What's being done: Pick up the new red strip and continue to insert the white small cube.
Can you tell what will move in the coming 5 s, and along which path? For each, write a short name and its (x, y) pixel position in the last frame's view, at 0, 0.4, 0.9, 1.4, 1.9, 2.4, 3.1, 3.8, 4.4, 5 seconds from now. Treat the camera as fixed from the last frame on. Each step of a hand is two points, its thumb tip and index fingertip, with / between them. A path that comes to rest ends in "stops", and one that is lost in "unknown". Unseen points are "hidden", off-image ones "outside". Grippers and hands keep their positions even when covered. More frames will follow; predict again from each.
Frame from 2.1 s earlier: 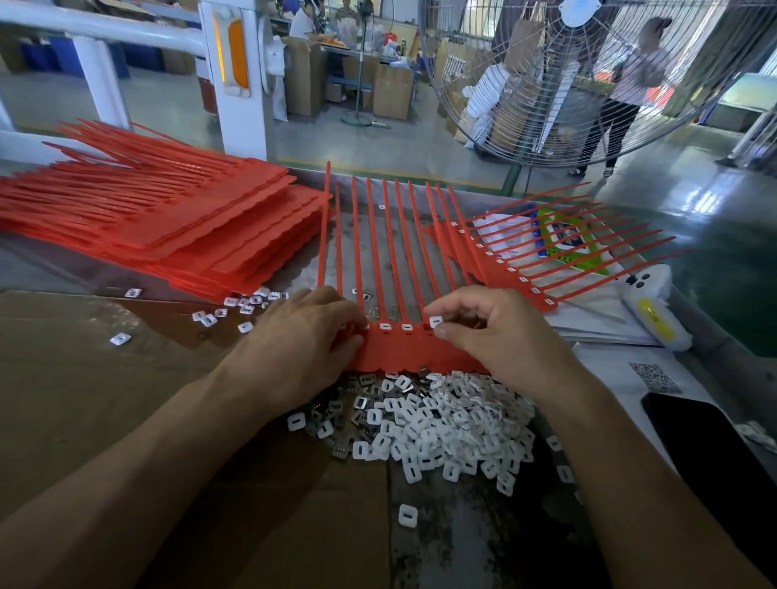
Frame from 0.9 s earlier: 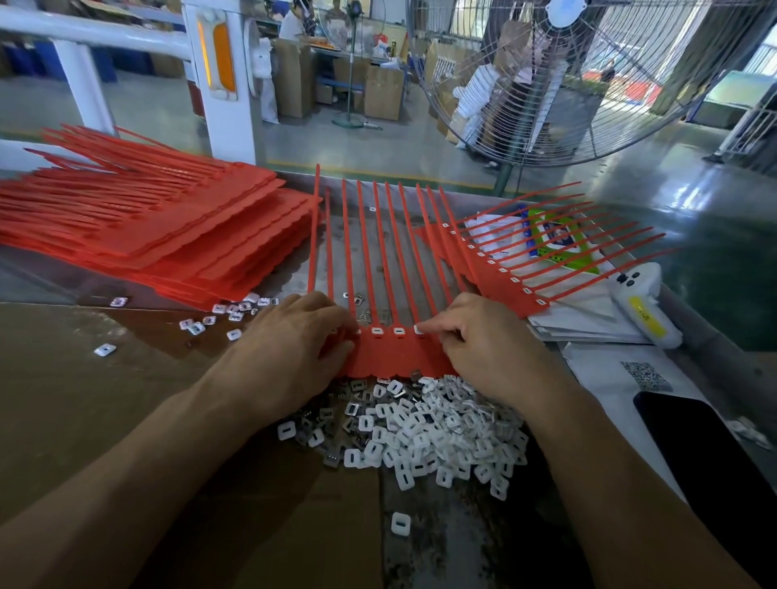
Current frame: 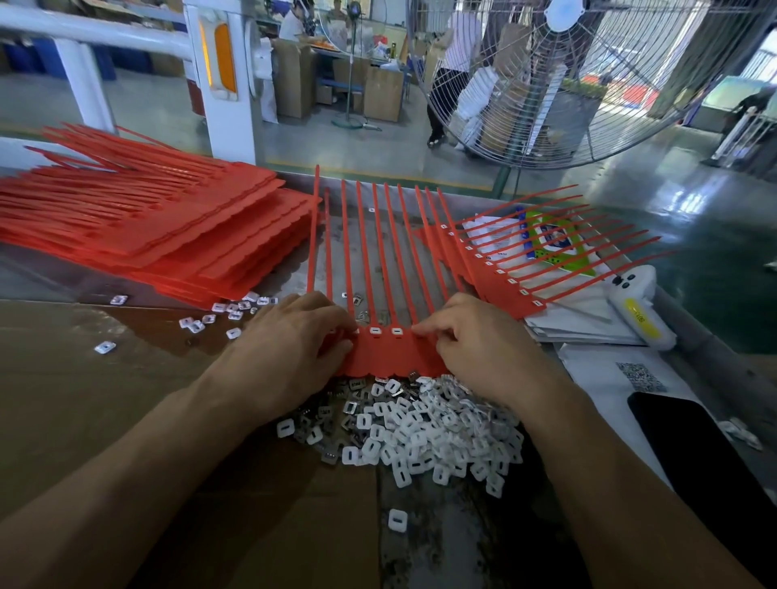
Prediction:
right hand: (434, 325)/(406, 324) (433, 331)/(408, 326) (410, 372)/(424, 371) (411, 360)/(423, 368) (438, 324)/(438, 330) (454, 321)/(445, 311) (444, 322)/(434, 316) (457, 326)/(434, 323) (430, 371)/(429, 364) (415, 389)/(425, 381)

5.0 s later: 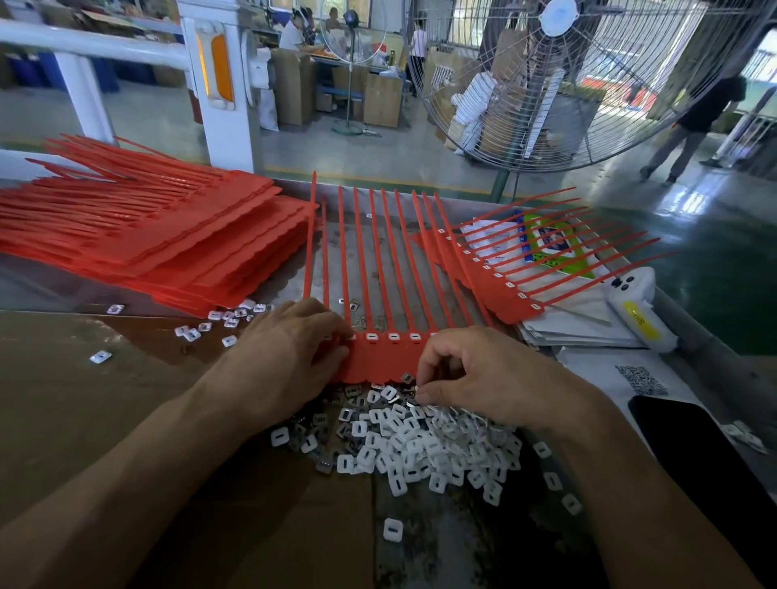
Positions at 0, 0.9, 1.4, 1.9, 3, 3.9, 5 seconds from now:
right hand: (411, 396)/(422, 387) (458, 322)/(453, 314) (457, 325)/(453, 323) (460, 334)/(455, 335) (482, 325)/(457, 324) (460, 350)/(454, 345) (444, 402)/(448, 393)

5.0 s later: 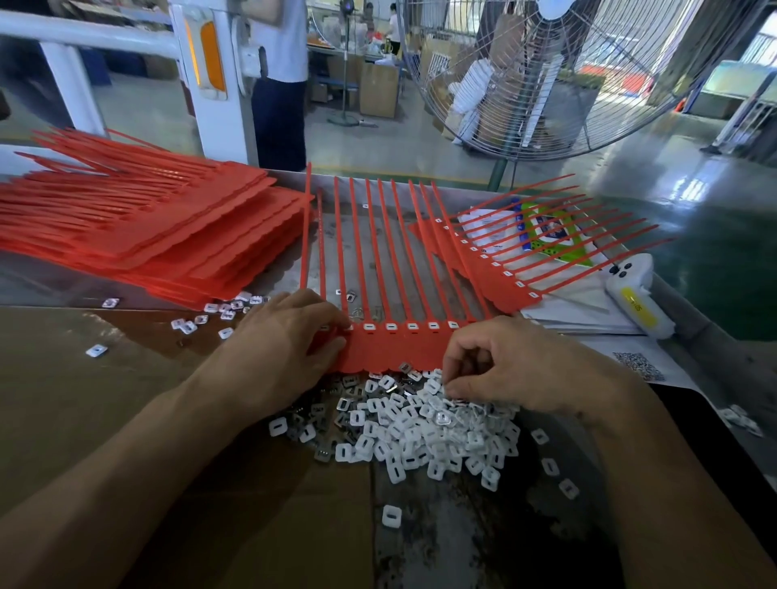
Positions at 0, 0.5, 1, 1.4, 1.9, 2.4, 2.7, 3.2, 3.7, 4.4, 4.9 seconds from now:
right hand: (441, 392)/(446, 382) (443, 377)/(448, 369) (485, 310)/(473, 308) (475, 311)/(468, 313) (494, 318)/(469, 312) (485, 322)/(470, 324) (484, 315)/(450, 311) (478, 314)/(452, 306) (446, 384)/(451, 373) (494, 303)/(487, 304) (497, 308)/(488, 306)

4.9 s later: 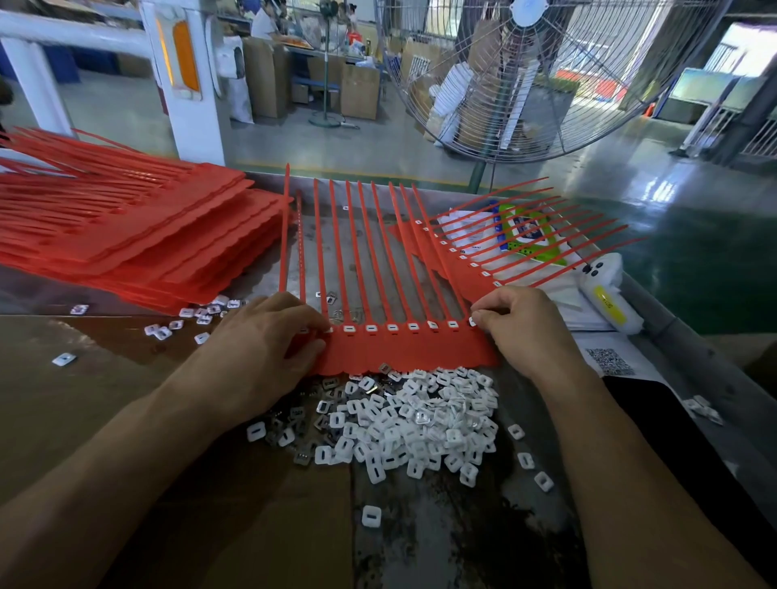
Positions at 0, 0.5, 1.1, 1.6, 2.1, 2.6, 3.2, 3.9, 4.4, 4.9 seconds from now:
right hand: (476, 307)/(468, 306) (491, 306)/(473, 300) (488, 318)/(466, 325) (453, 320)/(424, 318) (451, 319)/(424, 318) (453, 314)/(432, 310) (451, 318)/(428, 317) (445, 324)/(431, 325) (448, 322)/(438, 323) (447, 325)/(431, 328)

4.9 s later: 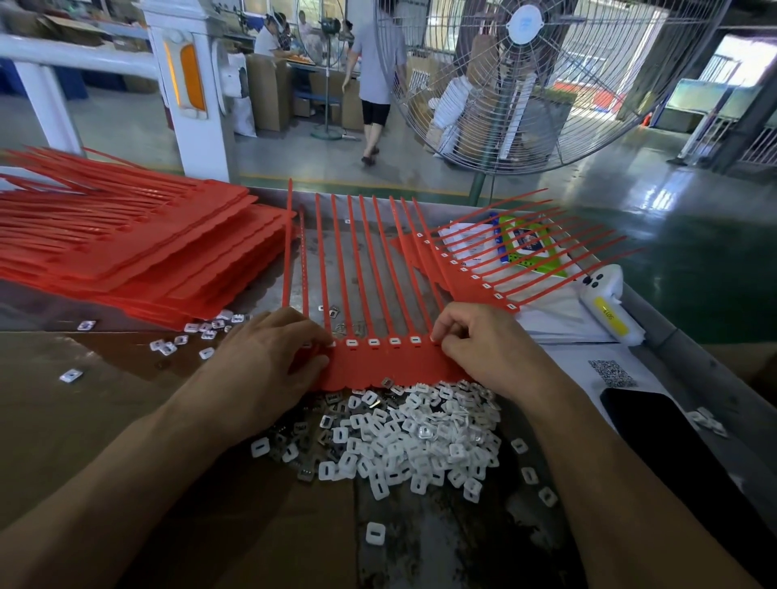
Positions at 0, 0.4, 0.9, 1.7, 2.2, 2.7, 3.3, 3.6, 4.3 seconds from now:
small white square insert: (435, 337) (435, 338) (435, 338) (430, 335) hidden hidden hidden hidden (444, 322)
left hand: (328, 355)/(339, 330) (329, 355)/(338, 332) (329, 357)/(338, 330) (299, 326)/(270, 333) (298, 337)/(286, 334) (304, 338)/(291, 334) stops
right hand: (447, 338)/(432, 341) (451, 335)/(428, 330) (455, 325)/(435, 321) (464, 315)/(478, 308) (432, 326)/(432, 328) (432, 323)/(436, 334) (438, 322)/(438, 333) (445, 324)/(442, 338) (451, 313)/(445, 321)

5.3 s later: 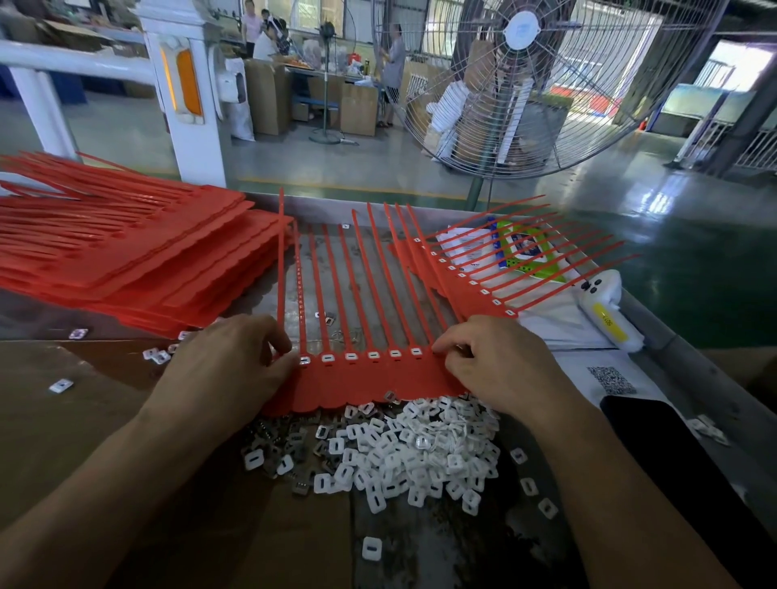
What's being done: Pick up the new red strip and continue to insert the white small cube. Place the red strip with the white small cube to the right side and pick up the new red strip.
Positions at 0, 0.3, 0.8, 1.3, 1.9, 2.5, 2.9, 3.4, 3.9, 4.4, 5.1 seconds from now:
red plastic strip of seal ties: (375, 363) (376, 361) (376, 362) (374, 362) (376, 362) (375, 363) (376, 363) (377, 362) (382, 362) (396, 345) (400, 333)
small white square insert: (395, 353) (395, 353) (395, 353) (395, 353) (395, 353) (395, 353) (395, 353) (393, 353) (401, 351) (416, 334) (419, 324)
small white square insert: (415, 352) (415, 352) (415, 352) (415, 352) (415, 352) (415, 352) (415, 352) (415, 351) (422, 343) (438, 329) (440, 320)
small white square insert: hidden hidden hidden (442, 335) (437, 347) (435, 350) (436, 350) (434, 347) (443, 335) (460, 322) (462, 316)
small white square insert: hidden hidden hidden hidden hidden hidden (456, 348) (455, 343) (463, 327) (481, 314) (482, 310)
small white square insert: hidden hidden hidden hidden hidden hidden hidden hidden (486, 312) (505, 303) (507, 302)
left hand: (301, 348)/(290, 350) (301, 348)/(291, 350) (302, 347)/(293, 346) (300, 349)/(292, 347) (302, 350)/(293, 347) (302, 352)/(294, 350) (302, 351)/(275, 354) (296, 348)/(265, 355) (297, 372)/(285, 337) (301, 368)/(301, 334) (309, 338)/(312, 299)
right hand: (449, 347)/(428, 344) (452, 344)/(431, 342) (448, 334)/(440, 329) (447, 320)/(444, 336) (436, 334)/(436, 344) (453, 343)/(427, 342) (471, 336)/(445, 324) (468, 323)/(467, 330) (463, 316)/(462, 312) (483, 304)/(480, 298) (488, 300)/(484, 297)

